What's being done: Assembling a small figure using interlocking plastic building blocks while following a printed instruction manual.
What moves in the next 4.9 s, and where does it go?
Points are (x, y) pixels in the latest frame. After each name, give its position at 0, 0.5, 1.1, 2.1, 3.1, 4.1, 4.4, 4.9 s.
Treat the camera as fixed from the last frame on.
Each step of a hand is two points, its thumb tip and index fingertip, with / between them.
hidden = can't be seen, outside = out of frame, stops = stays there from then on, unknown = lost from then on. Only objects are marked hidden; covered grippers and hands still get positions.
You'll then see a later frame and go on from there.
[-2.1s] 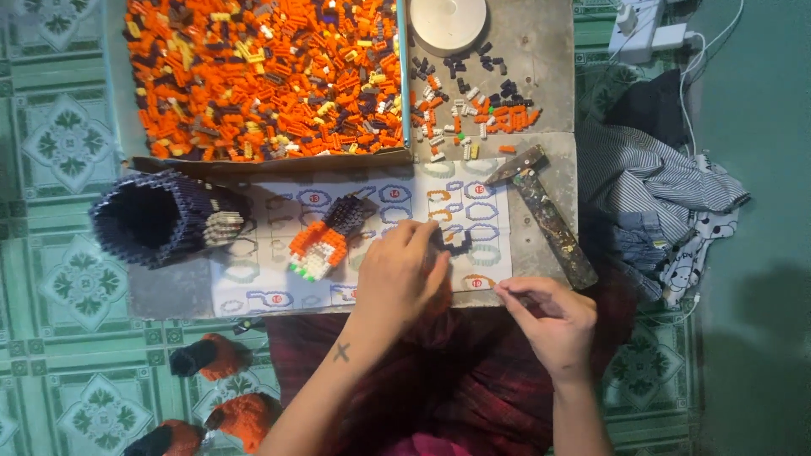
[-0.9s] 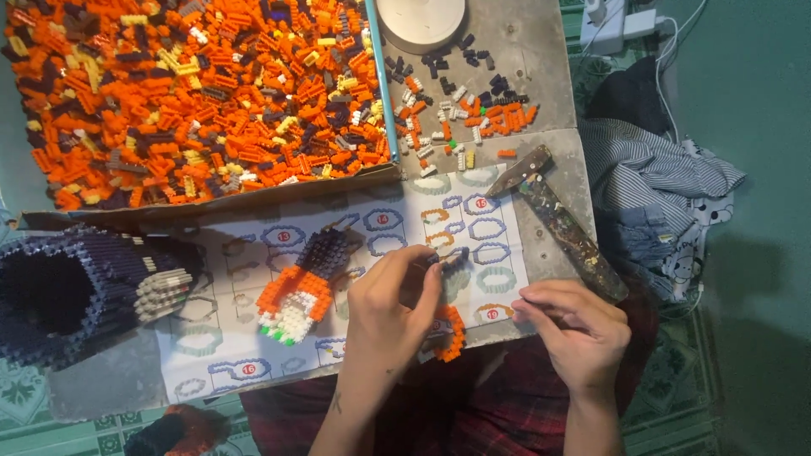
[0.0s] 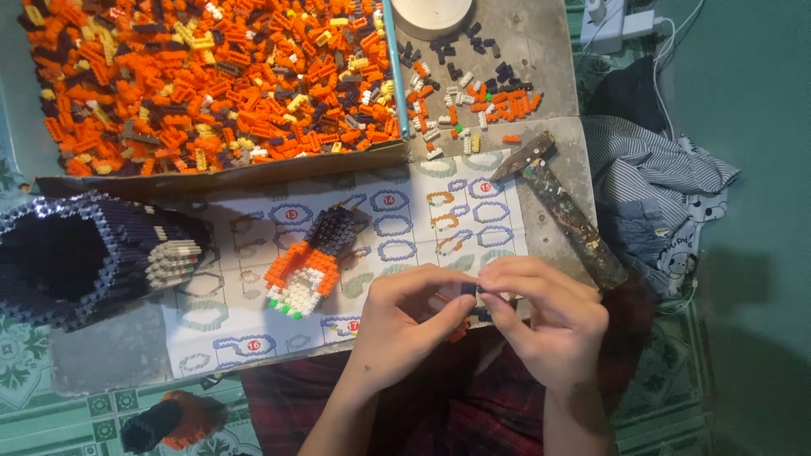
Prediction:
navy block ring assembly: (471, 295) (469, 295) (466, 296) (462, 288) (452, 291) (464, 289) stops
left hand: (468, 309)/(475, 288) (464, 306)/(470, 286) (466, 307)/(468, 292) (464, 304)/(470, 291) (445, 283)/(444, 280) (451, 281)/(452, 275) stops
right hand: (480, 306)/(487, 290) (480, 303)/(482, 285) (482, 308)/(481, 289) (482, 306)/(486, 289) (496, 52)/(488, 28) (423, 54)/(407, 36) (429, 55)/(426, 46) (479, 95)/(470, 90)

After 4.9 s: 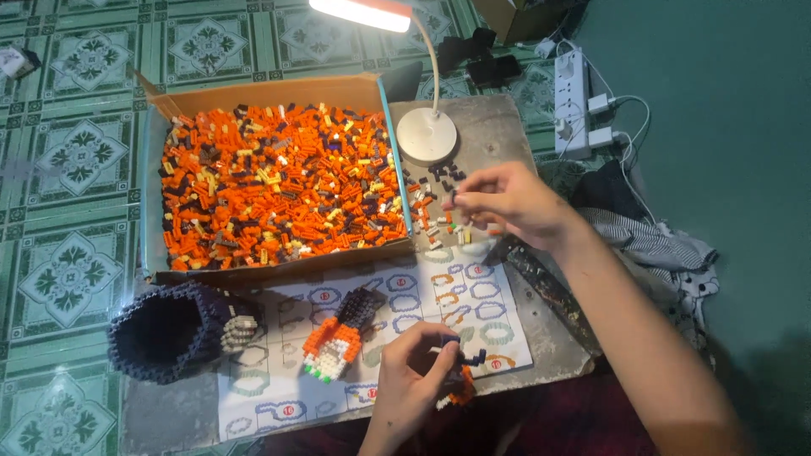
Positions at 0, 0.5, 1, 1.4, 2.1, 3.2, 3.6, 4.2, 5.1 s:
navy block ring assembly: (465, 355) (473, 354) (474, 352) (468, 349) (467, 352) (462, 325) (458, 325) (457, 317) (450, 317)
small navy block: (452, 198) (506, 332) (495, 334) (472, 338) hidden hidden hidden hidden hidden
small navy block: hidden hidden hidden hidden hidden hidden hidden (486, 301) (449, 305)
left hand: (455, 348)/(456, 339) (463, 358)/(464, 347) (462, 354)/(468, 338) (464, 356)/(470, 342) (465, 360)/(470, 342) (452, 330)/(446, 320) (444, 327)/(438, 315) (445, 321)/(444, 315) (443, 320)/(445, 313)
right hand: (463, 202)/(458, 199) (517, 352)/(510, 326) (502, 353)/(500, 331) (481, 355)/(477, 334) (483, 360)/(476, 343) (484, 193)/(477, 186) (464, 182)/(461, 179) (493, 303)/(485, 295) (459, 311)/(454, 309)

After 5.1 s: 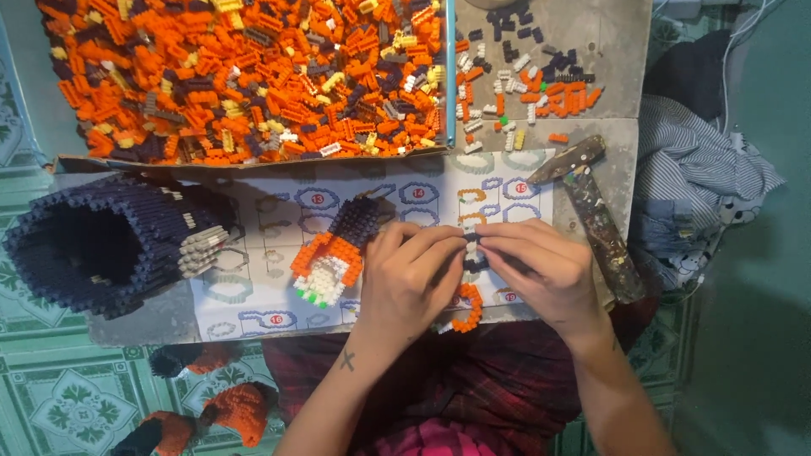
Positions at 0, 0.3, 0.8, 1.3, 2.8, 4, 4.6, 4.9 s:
right hand: (485, 245)/(481, 244) (484, 242)/(480, 241) (482, 244)/(475, 243) (582, 104)/(578, 88) (510, 243)/(505, 240) (485, 251)/(481, 246) (489, 258)/(481, 246) (498, 257)/(499, 242)

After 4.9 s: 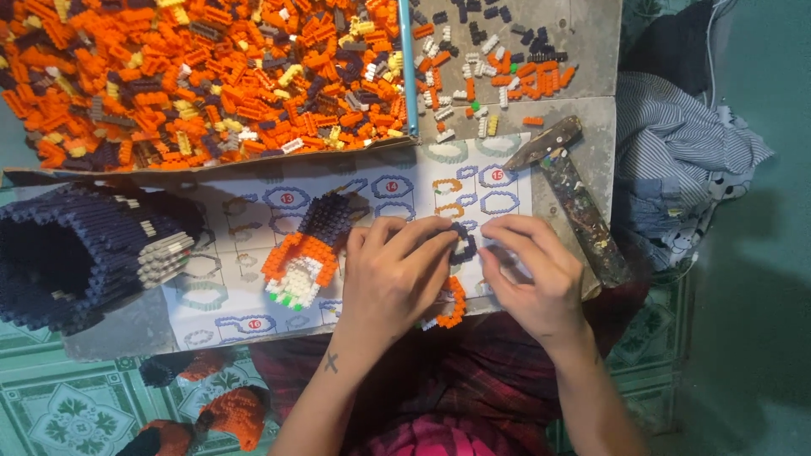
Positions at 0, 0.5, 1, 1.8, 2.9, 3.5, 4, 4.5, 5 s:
navy block ring assembly: (461, 244) (461, 243) (452, 253) (457, 247) (446, 241) (438, 225) stops
right hand: (480, 245)/(480, 230) (467, 250)/(477, 231) (464, 259)/(465, 238) (476, 247)/(473, 229) (540, 48)/(533, 32) (490, 204)/(487, 193) (479, 233)/(468, 231) (473, 248)/(473, 242) (466, 238)/(464, 236)

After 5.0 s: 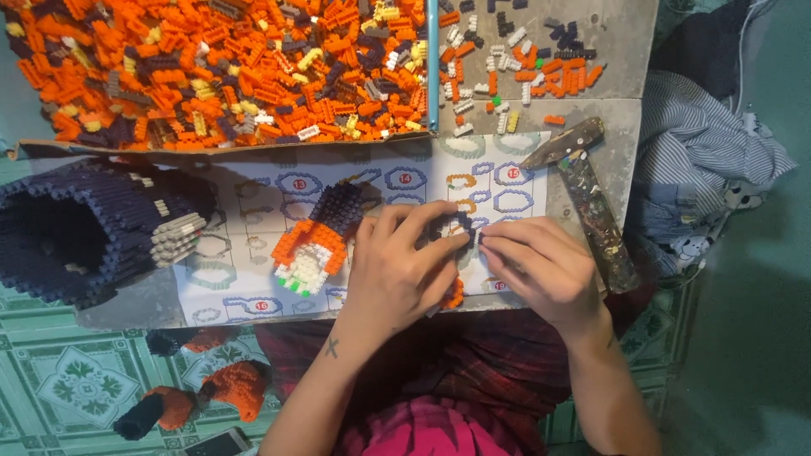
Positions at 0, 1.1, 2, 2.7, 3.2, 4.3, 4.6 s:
navy block ring assembly: (454, 229) (446, 227) (451, 211) stops
left hand: (453, 260)/(465, 243) (444, 265)/(457, 240) (317, 257)/(323, 243) (219, 38)/(222, 22) outside (254, 32)/(254, 26) (206, 29)/outside
right hand: (485, 240)/(483, 238) (485, 266)/(468, 239) (483, 244)/(481, 230) (479, 244)/(475, 232) stops

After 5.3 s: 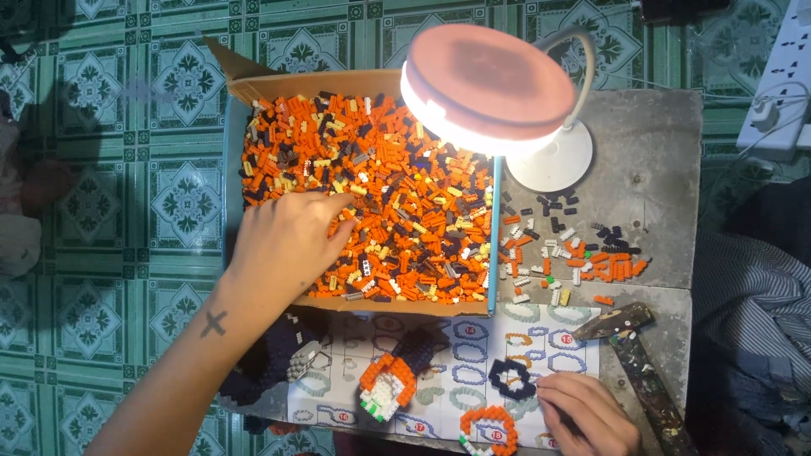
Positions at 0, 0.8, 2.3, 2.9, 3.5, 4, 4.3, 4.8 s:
small dark block: hidden hidden (559, 404) (570, 385) (568, 378) (561, 379) (542, 394) (525, 398)
left hand: (341, 222)/(348, 194) (350, 215)/(346, 202) (543, 414)/(545, 401) (518, 394)/(522, 379) (514, 401)/(513, 384) (516, 400)/(517, 382) (513, 401)/(514, 381) (513, 403)/(513, 391)
right hand: (543, 408)/(538, 397) (544, 404)/(537, 387) (568, 405)/(573, 408) (571, 387)/(571, 388) (573, 381)/(571, 379) (569, 381)/(566, 379) (553, 396)/(548, 393) (538, 406)/(527, 400)

